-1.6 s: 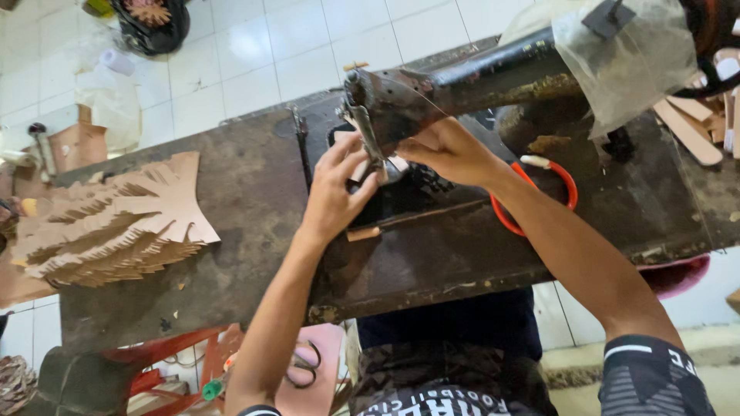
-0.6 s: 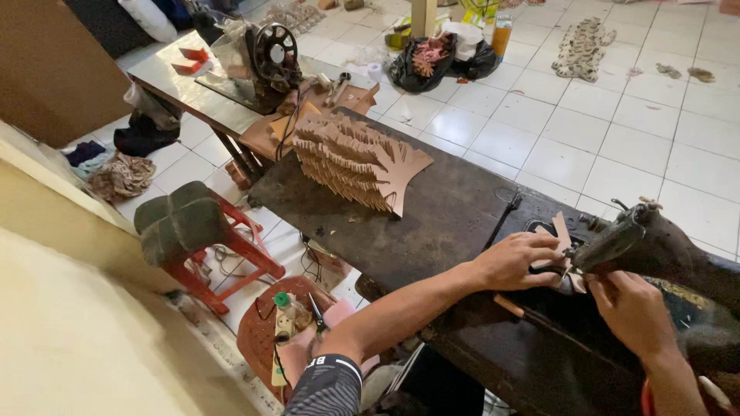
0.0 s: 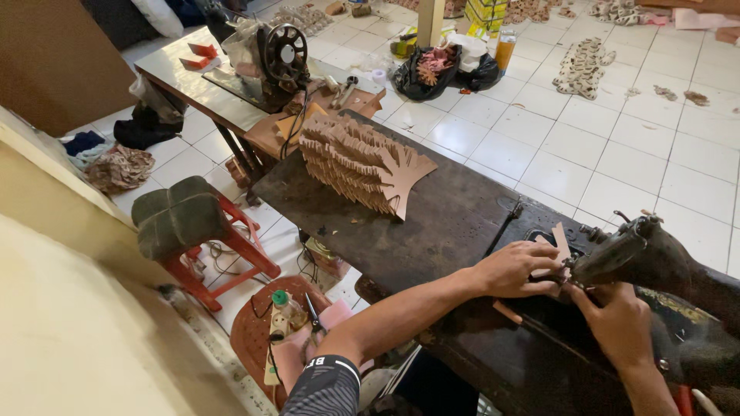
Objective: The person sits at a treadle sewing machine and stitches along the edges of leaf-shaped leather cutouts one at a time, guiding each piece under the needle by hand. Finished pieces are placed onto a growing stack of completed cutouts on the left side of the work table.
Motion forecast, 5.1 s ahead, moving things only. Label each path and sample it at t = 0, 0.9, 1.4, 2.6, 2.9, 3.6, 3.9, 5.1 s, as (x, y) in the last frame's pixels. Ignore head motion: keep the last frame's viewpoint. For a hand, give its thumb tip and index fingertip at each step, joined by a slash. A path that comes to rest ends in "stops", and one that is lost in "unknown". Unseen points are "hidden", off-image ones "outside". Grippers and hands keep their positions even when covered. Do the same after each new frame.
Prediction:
tan leaf-shaped leather cutout: (558, 254) (560, 257) (559, 266) (536, 267) (532, 277) (526, 302) (531, 299) (548, 303)
left hand: (562, 291)/(570, 270) (561, 287)/(570, 267) (548, 289)/(554, 267) (536, 311)/(536, 273) (547, 326)/(545, 284) (529, 332)/(532, 307) (526, 312)/(530, 294) (558, 343)/(568, 322)
right hand: (572, 289)/(596, 284) (580, 283)/(599, 283) (614, 287)/(624, 311) (582, 299)/(576, 282) (581, 298)/(579, 276) (570, 299)/(569, 281) (573, 296)/(577, 270) (581, 300)/(594, 266)

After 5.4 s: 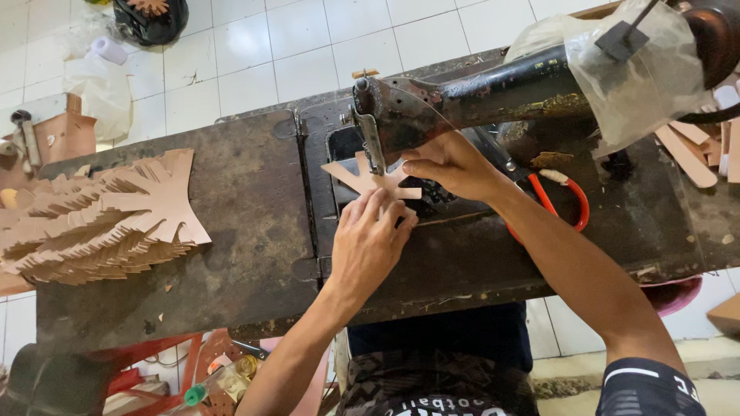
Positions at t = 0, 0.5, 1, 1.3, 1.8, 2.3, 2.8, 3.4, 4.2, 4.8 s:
tan leaf-shaped leather cutout: (377, 185) (370, 173) (362, 158) (364, 149) (345, 181) (377, 208) (387, 203) (363, 181) (369, 173) (364, 164)
left hand: (413, 219)/(399, 204) (357, 202)/(355, 182) (376, 185)/(371, 157) (373, 179)/(371, 156) (381, 212)/(359, 186) (396, 219)/(387, 196) (409, 227)/(411, 207) (406, 214)/(389, 205) (380, 186)/(370, 158) (372, 183)/(364, 165)
right hand: (407, 168)/(394, 129) (403, 169)/(387, 136) (402, 170)/(385, 127) (398, 169)/(380, 139) (399, 170)/(382, 138) (401, 169)/(386, 131) (399, 169)/(382, 137) (398, 170)/(382, 143) (398, 169)/(382, 131) (397, 168)/(382, 131)

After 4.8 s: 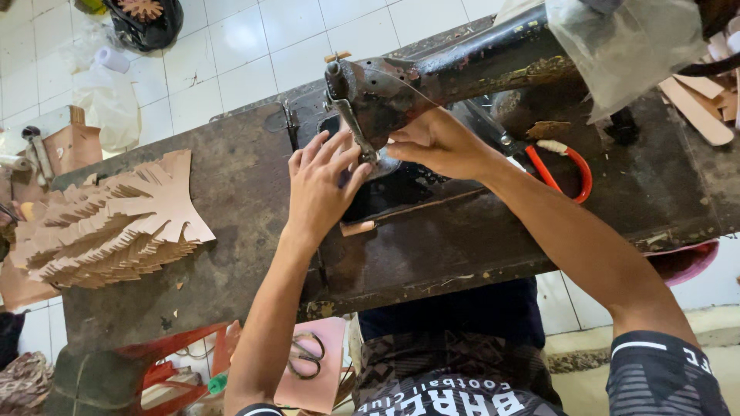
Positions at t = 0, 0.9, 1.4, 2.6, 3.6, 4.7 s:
tan leaf-shaped leather cutout: (356, 150) (383, 180) (370, 167) (368, 149) (369, 183) (364, 155)
left hand: (368, 169)/(359, 152) (385, 209)/(383, 180) (369, 202)/(373, 179) (371, 166)/(367, 142) (392, 209)/(384, 180) (364, 166)/(355, 143)

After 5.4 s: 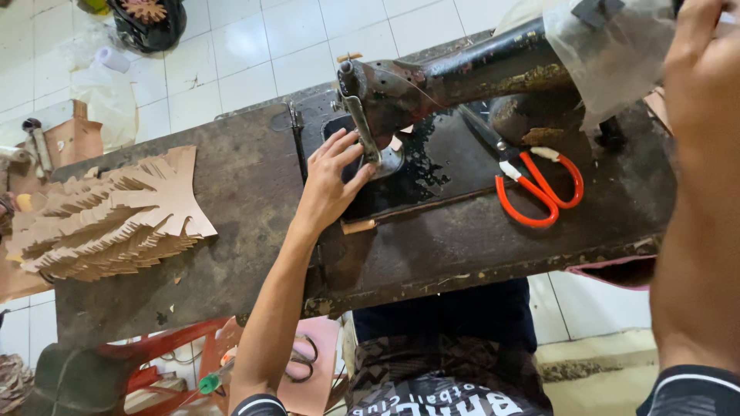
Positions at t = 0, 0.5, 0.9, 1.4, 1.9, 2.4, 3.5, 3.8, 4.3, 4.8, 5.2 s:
tan leaf-shaped leather cutout: (382, 143) (340, 101) (340, 101) (340, 101) (340, 101) (408, 134) (404, 138) (405, 139) (407, 132) (416, 118) (409, 117)
tan leaf-shaped leather cutout: (173, 195) (173, 195) (165, 201) (348, 221) (391, 224) (394, 208) (393, 208) (393, 206) (393, 199) (391, 193) (391, 193)
red-handled scissors: (515, 161) (515, 161) (515, 161) (515, 161) (515, 161) (515, 161) (515, 161) (515, 161) (515, 161) (513, 158) (457, 173)
left hand: (371, 169)/(368, 145) (266, 162)/(245, 143) (187, 144)/(183, 134) (300, 217)/(296, 222) (390, 211)/(381, 185) (391, 192)/(372, 169) (392, 192)/(376, 171) (391, 193)/(374, 170) (389, 192)/(374, 169) (351, 125)/(353, 127) (358, 124)/(355, 133)
right hand: (689, 35)/(685, 29) (560, 125)/(574, 104) (403, 227)/(402, 188) (411, 219)/(408, 187) (408, 190)/(399, 168) (392, 122)/(388, 54) (392, 128)/(388, 79) (400, 131)/(396, 123) (418, 143)/(421, 128) (529, 201)/(532, 148) (447, 197)/(466, 167)

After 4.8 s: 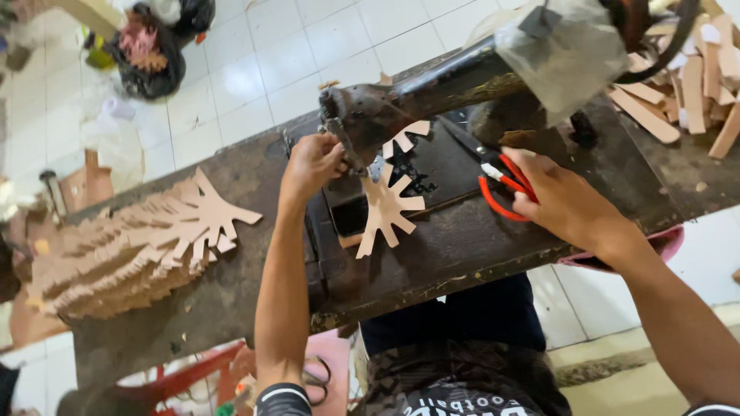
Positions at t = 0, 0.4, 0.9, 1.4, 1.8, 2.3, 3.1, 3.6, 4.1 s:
tan leaf-shaped leather cutout: (402, 134) (396, 133) (399, 134) (395, 128) (314, 98) hidden hidden hidden hidden
tan leaf-shaped leather cutout: (384, 206) (384, 206) (384, 206) (384, 206) (384, 206) (384, 204) (387, 198) (368, 196) (349, 172)
red-handled scissors: (495, 162) (444, 180) (440, 175) (433, 176) (478, 162) (503, 163) stops
left hand: (342, 147)/(344, 148) (348, 145)/(347, 153) (352, 140)/(351, 153) (346, 137)/(350, 146) (276, 166)/(266, 143) (367, 210)/(360, 192) (400, 220)/(398, 192) (402, 213)/(388, 205) (349, 209)/(346, 189)
right hand: (515, 200)/(512, 151) (436, 204)/(452, 174) (438, 195)/(446, 167) (434, 195)/(442, 174) (478, 179)/(487, 147) (446, 188)/(442, 150) (399, 157)/(396, 156) (391, 160)/(386, 157) (389, 162)/(392, 166)

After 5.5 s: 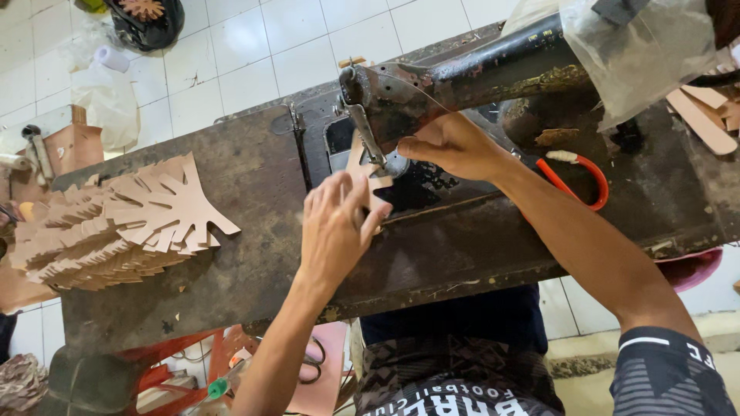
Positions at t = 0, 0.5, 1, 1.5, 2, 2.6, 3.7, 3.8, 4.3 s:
tan leaf-shaped leather cutout: (363, 176) (390, 195) (390, 183) (369, 180) (365, 151) (359, 144) (381, 187) (381, 185) (368, 165)
left hand: (388, 207)/(363, 179) (401, 212)/(395, 186) (415, 212)/(410, 190) (385, 209)/(380, 196) (367, 176)/(364, 149) (375, 170)/(369, 150) (405, 215)/(407, 194) (408, 212)/(406, 192) (371, 203)/(366, 187)
right hand: (403, 151)/(402, 148) (400, 152)/(385, 133) (401, 153)/(386, 132) (399, 154)/(393, 148) (398, 152)/(385, 140) (397, 152)/(381, 135) stops

